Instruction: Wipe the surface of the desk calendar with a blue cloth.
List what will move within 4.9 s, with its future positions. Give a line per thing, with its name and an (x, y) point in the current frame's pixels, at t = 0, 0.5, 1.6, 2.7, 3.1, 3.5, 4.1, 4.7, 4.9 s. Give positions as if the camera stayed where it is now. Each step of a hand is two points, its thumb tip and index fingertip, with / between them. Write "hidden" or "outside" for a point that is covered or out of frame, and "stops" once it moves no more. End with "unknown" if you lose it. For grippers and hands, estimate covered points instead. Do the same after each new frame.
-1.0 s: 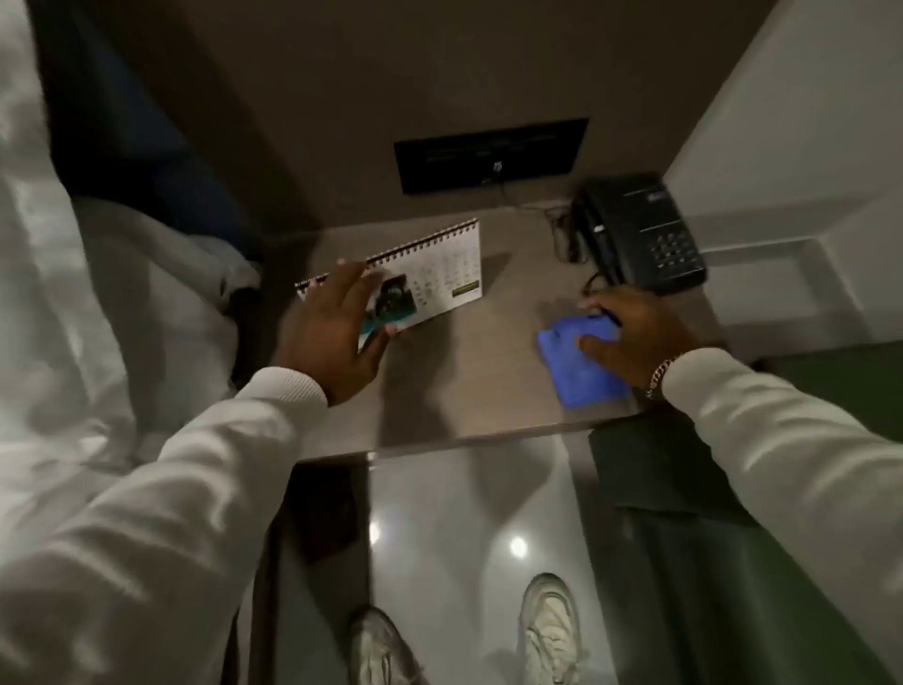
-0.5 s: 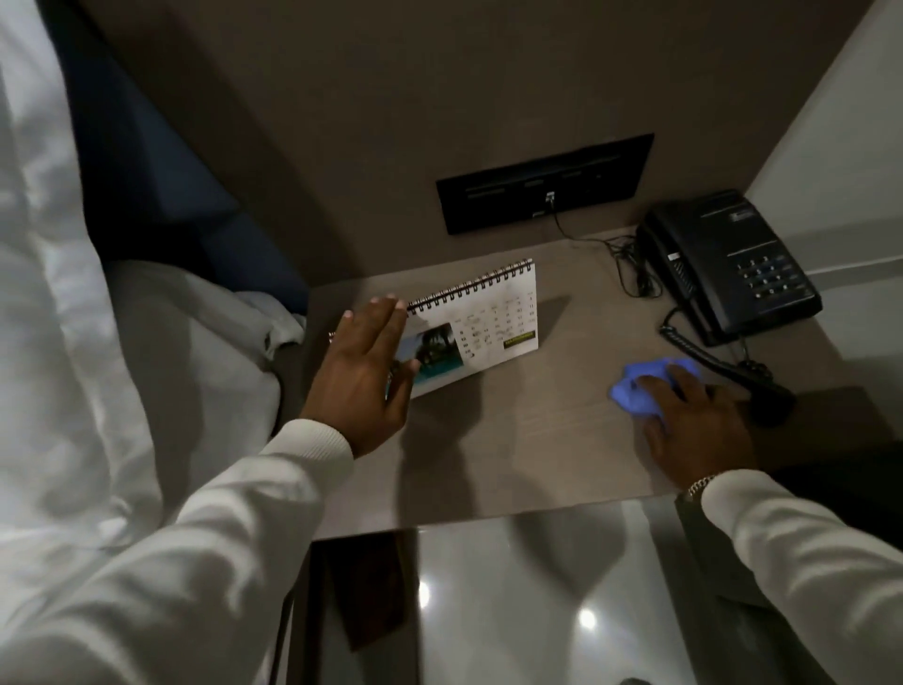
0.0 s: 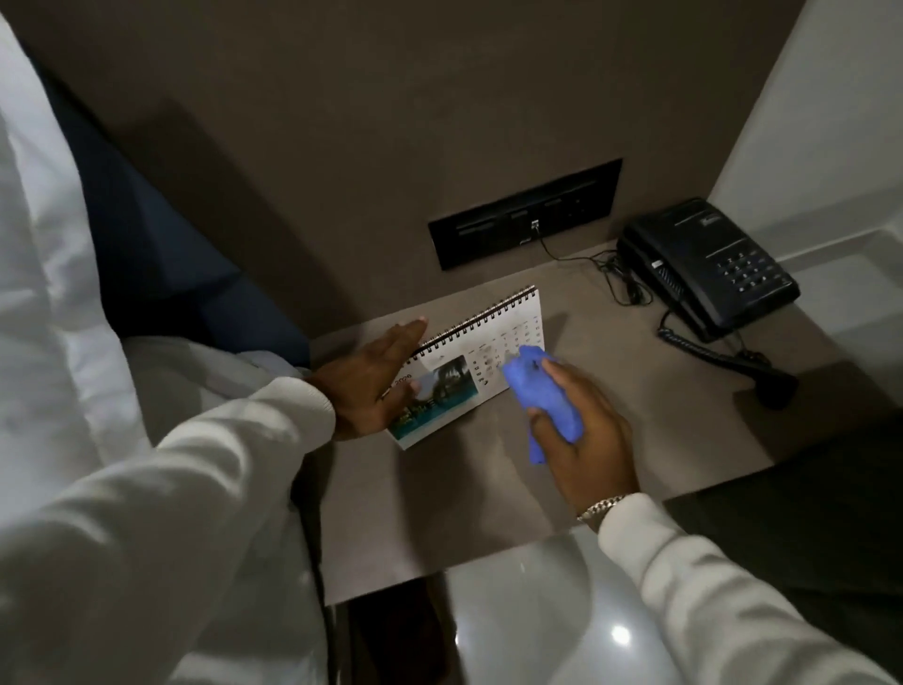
blue cloth: (545, 400) (470, 416) (458, 405) (505, 343) (491, 356) (474, 381) (499, 366) (506, 356) (464, 393)
left hand: (423, 381)/(420, 318) (434, 414)/(444, 315) (427, 427)/(446, 321) (419, 412)/(447, 322) (425, 421)/(448, 322) stops
right hand: (540, 413)/(547, 367) (457, 427)/(481, 385) (433, 409)/(466, 374) (496, 340)/(529, 308) (481, 356)/(517, 320) (464, 376)/(497, 343) (491, 366)/(523, 335) (502, 353)/(536, 323) (451, 394)/(481, 358)

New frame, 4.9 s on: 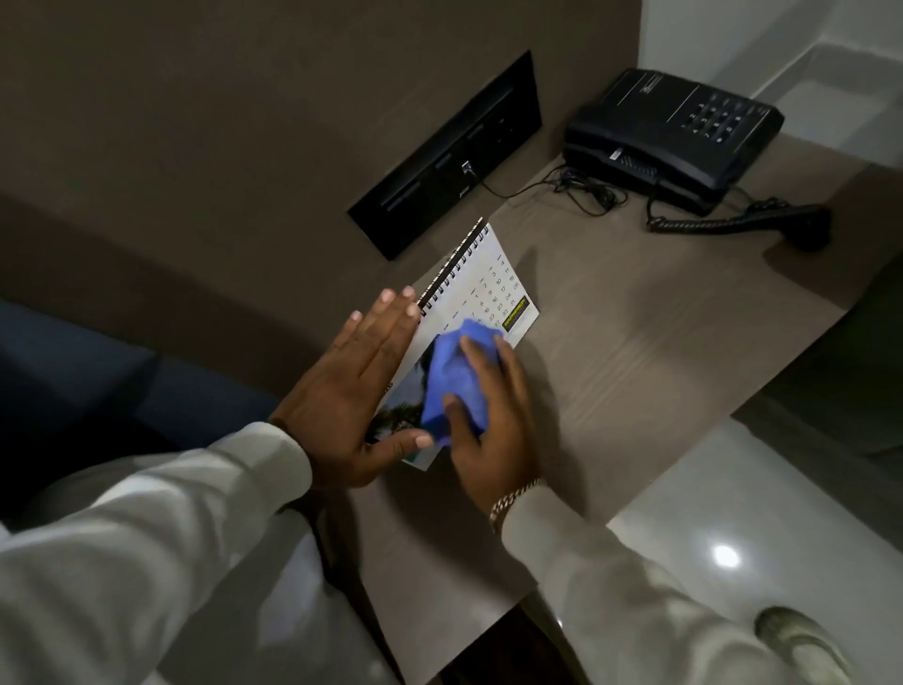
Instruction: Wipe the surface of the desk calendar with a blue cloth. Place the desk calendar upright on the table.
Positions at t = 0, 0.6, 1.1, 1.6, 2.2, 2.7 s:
blue cloth: (463, 379) (422, 437) (450, 359) (544, 364) (657, 300) (658, 316)
white spiral desk calendar: (450, 343) (451, 346) (449, 340) (448, 338) (448, 338) (433, 352)
left hand: (434, 427)/(412, 306) (436, 433)/(414, 305) (436, 431)/(411, 305) (429, 423)/(408, 303) (472, 385)/(384, 310) (296, 434)/(366, 381)
right hand: (450, 387)/(467, 331) (406, 467)/(423, 401) (429, 374)/(441, 317) (560, 406)/(523, 351) (636, 353)/(620, 283) (487, 241)/(474, 231)

